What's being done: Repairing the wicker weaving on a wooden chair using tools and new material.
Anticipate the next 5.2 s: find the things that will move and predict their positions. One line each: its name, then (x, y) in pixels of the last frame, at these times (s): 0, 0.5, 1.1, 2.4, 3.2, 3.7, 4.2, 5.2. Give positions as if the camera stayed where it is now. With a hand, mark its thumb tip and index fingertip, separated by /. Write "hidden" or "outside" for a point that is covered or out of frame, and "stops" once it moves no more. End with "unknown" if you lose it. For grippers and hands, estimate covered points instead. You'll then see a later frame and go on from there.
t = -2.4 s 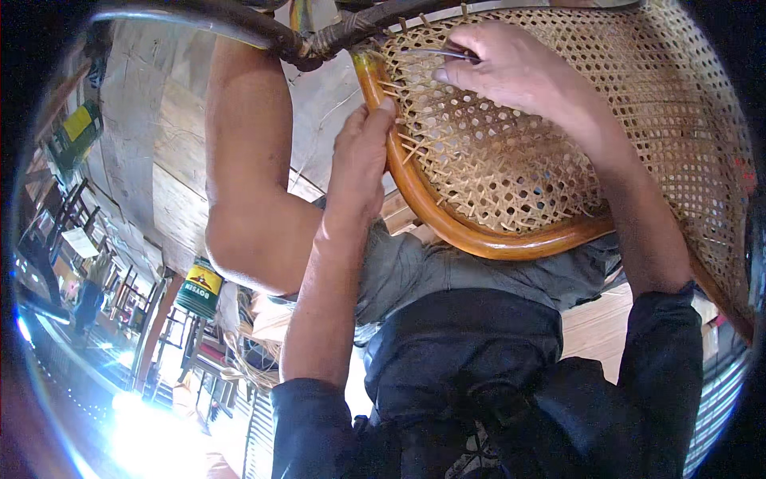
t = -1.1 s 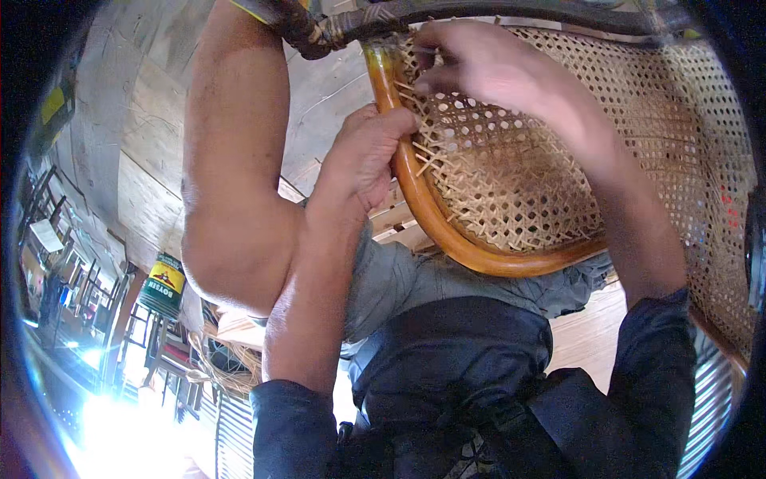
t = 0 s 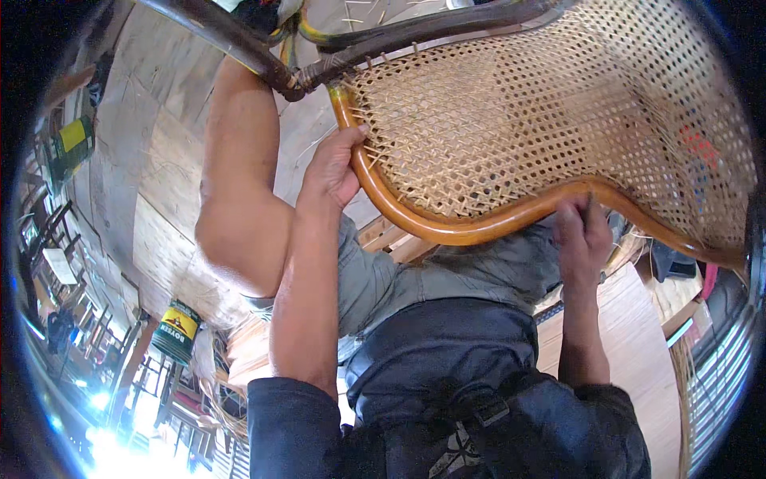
wooden chair with woven cane: (539, 120) (622, 148) (640, 100) (608, 108) (575, 108) (553, 111) (556, 111) (599, 107)
short rattan piece: hidden hidden hidden (595, 109) (375, 110) (373, 109) (372, 108) hidden
left hand: (362, 129)/(367, 125) (336, 121)/(348, 114) (326, 105)/(346, 102) (340, 118)/(333, 114) (357, 123)/(356, 113) (355, 121)/(353, 113) (351, 117)/(349, 112) (339, 123)/(350, 121)
right hand: (562, 204)/(557, 206) (559, 275)/(559, 271) (660, 228)/(658, 222) (604, 142)/(596, 129) (391, 97)/(396, 96) (397, 98)/(392, 93) (397, 98)/(388, 93) (622, 242)/(618, 243)

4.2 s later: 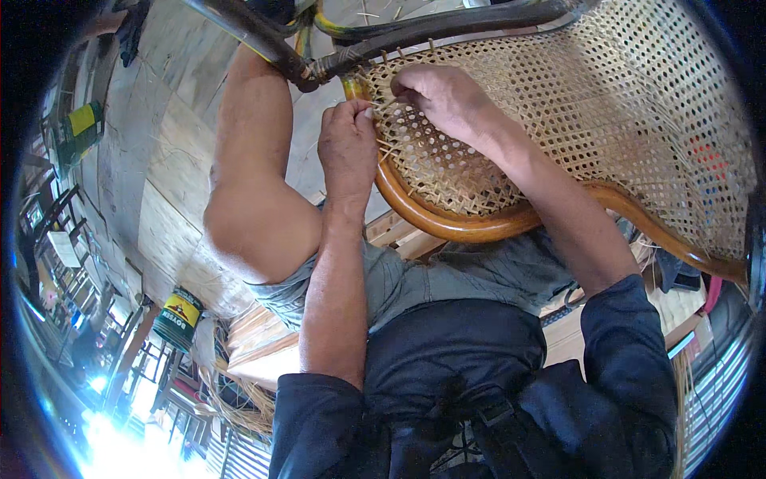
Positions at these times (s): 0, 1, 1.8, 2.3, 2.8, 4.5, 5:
wooden chair with woven cane: (569, 114) (610, 111) (582, 108) (592, 99) (594, 97) (546, 110) (556, 110)
left hand: (363, 112)/(362, 107) (350, 118)/(361, 116) (358, 117)/(395, 111) (362, 114)/(404, 115) (361, 116)/(404, 116) (381, 116)/(387, 122) (386, 119)/(391, 127)
right hand: (410, 94)/(401, 90) (628, 248)/(624, 248) (403, 107)/(395, 94) (407, 109)/(396, 98) (414, 105)/(404, 99) (413, 108)/(425, 105) (415, 129)/(420, 123)

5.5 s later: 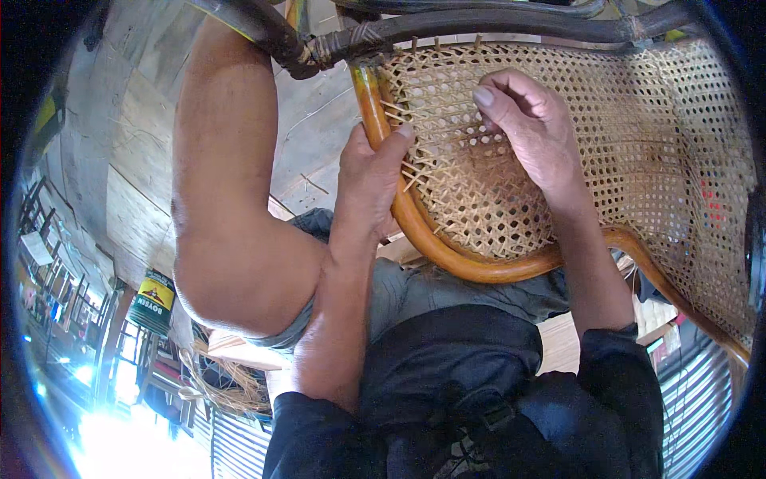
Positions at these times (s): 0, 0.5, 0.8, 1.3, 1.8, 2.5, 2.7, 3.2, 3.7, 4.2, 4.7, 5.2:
wooden chair with woven cane: (604, 144) (615, 127) (623, 126) (609, 132) (600, 136) (581, 108) (570, 86) (594, 119) (601, 132) (594, 135) (597, 139) (604, 130)
small metal clipper: hidden hidden hidden hidden hidden hidden (533, 287) (517, 246) (463, 142) (430, 140) (421, 138) (448, 145)
left hand: (406, 126)/(401, 122) (399, 130)/(399, 119) (407, 133)/(407, 118) (394, 125)/(398, 122) (399, 128)/(399, 127) (365, 97)/(373, 88) (355, 90)/(366, 82) (379, 97)/(390, 96) (406, 111)/(405, 113) (403, 115)/(403, 117) (399, 115)/(402, 117) (405, 113)/(405, 119)
right hand: (478, 94)/(474, 96) (435, 90)/(444, 88) (412, 110)/(433, 99) (491, 104)/(495, 107) (469, 103)/(473, 104) (604, 291)/(599, 288) (566, 283)/(564, 280) (541, 289)/(544, 285) (475, 154)/(488, 156) (445, 153)/(462, 157) (446, 150)/(456, 150) (469, 160)/(482, 163)

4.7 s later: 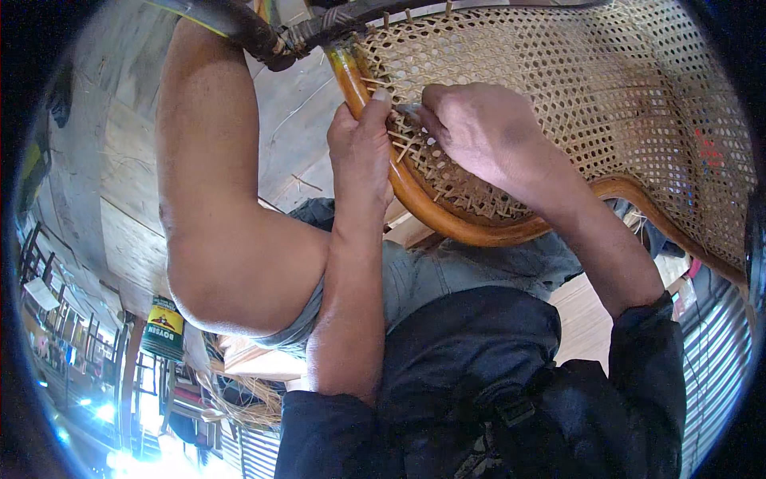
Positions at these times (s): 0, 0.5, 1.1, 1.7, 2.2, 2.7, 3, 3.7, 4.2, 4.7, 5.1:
wooden chair with woven cane: (586, 96) (594, 88) (602, 80) outside outside outside outside (671, 119) stops
small metal clipper: (409, 110) (438, 113) (512, 217) (537, 263) (537, 263) (537, 263) (537, 263) (537, 263) (537, 263) hidden hidden
round metal tin: (623, 216) (623, 216) (623, 216) (623, 216) (623, 216) (623, 216) (623, 216) (623, 216) (623, 216) (607, 204) (609, 284)
long thin rattan strip: hidden hidden hidden (619, 228) (619, 228) (624, 233) (622, 241) (619, 260) (594, 239) (631, 314) (626, 364)
small gray square pad: (623, 210) (623, 210) (623, 210) (623, 210) (623, 210) (623, 210) (623, 210) (623, 210) (623, 210) (626, 229) (627, 255)
left hand: (384, 93)/(388, 95) (389, 90)/(391, 97) (370, 74)/(377, 76) (334, 63)/(345, 52) (321, 57)/(336, 48) (316, 56)/(335, 47) (300, 66)/(309, 55) (572, 287)/(573, 272) (532, 244)/(522, 234) (559, 273)/(561, 259) (570, 277)/(547, 269)
right hand: (437, 120)/(447, 120) (462, 126)/(475, 129) (569, 256)/(566, 250) (569, 261)/(569, 257) (622, 221)/(617, 213) (618, 216)/(610, 215) (618, 227)/(614, 232) (562, 295)/(545, 298) (584, 225)/(579, 220) (614, 196)/(618, 193) (623, 264)/(621, 246)

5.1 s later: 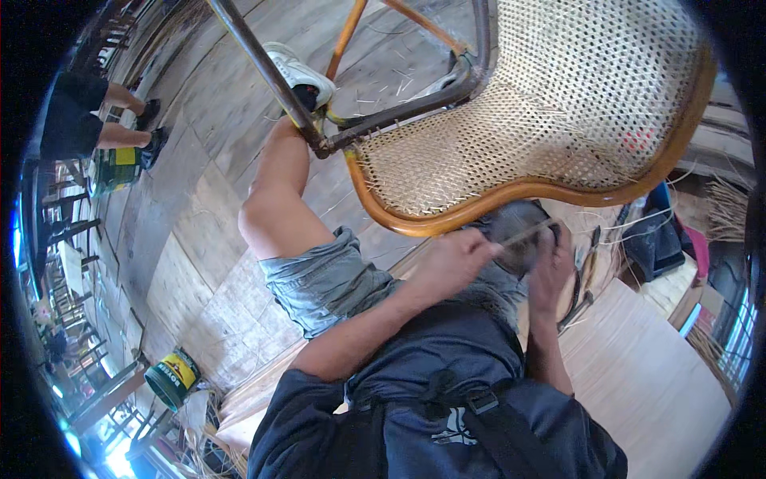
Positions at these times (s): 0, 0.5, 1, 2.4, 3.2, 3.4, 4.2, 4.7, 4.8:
round metal tin: (521, 232) (442, 170) (459, 142) (572, 234) (572, 234) (572, 234) hidden hidden hidden
knife with black wrapped handle: hidden hidden hidden (532, 268) (415, 229) (406, 224) (349, 235) (318, 245) (320, 248)
long thin rattan strip: (524, 234) (440, 165) (503, 138) hidden (411, 185) (397, 176) (373, 168) (332, 185) (333, 183)
small gray square pad: (538, 215) (484, 195) (468, 160) hidden (570, 235) (570, 235) hidden hidden hidden
left hand: (493, 246)/(479, 255) (443, 198)/(448, 210) (443, 191)/(448, 176) (510, 228)/(505, 206) (424, 248)/(420, 243) (418, 241)/(413, 238) (377, 241)/(375, 240) (350, 238)/(347, 244) (350, 239)/(347, 246)
right hand: (545, 230)/(543, 223) (492, 183)/(494, 170) (479, 142)/(477, 128) (551, 253)/(552, 252) (419, 167)/(422, 177) (431, 180)/(430, 197) (432, 72)/(425, 70) (435, 49)/(425, 48) (434, 47)/(425, 44)

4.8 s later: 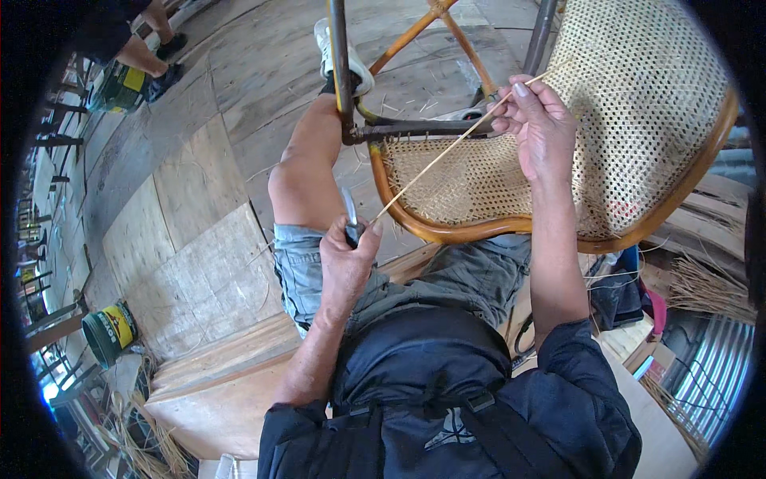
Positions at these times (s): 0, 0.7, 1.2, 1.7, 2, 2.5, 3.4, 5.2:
knife with black wrapped handle: (352, 223) (352, 227) (398, 84) (397, 101) hidden hidden (388, 113) hidden
long thin rattan strip: (440, 156) (451, 148) (448, 101) (431, 119) (407, 140) (409, 145) hidden hidden
left hand: (376, 224)/(368, 231) (369, 232)/(368, 238) (433, 94)/(425, 92) (409, 111)/(393, 119) (385, 137)/(378, 138) (387, 138)/(381, 140) (411, 138)/(407, 138) (397, 134)/(388, 133)
right hand: (517, 86)/(507, 81) (519, 73)/(509, 64) (469, 116)/(456, 115) (449, 121)/(454, 122) (430, 143)/(434, 146) (425, 148)/(427, 145) (427, 145)/(421, 144) (423, 138)/(422, 141)

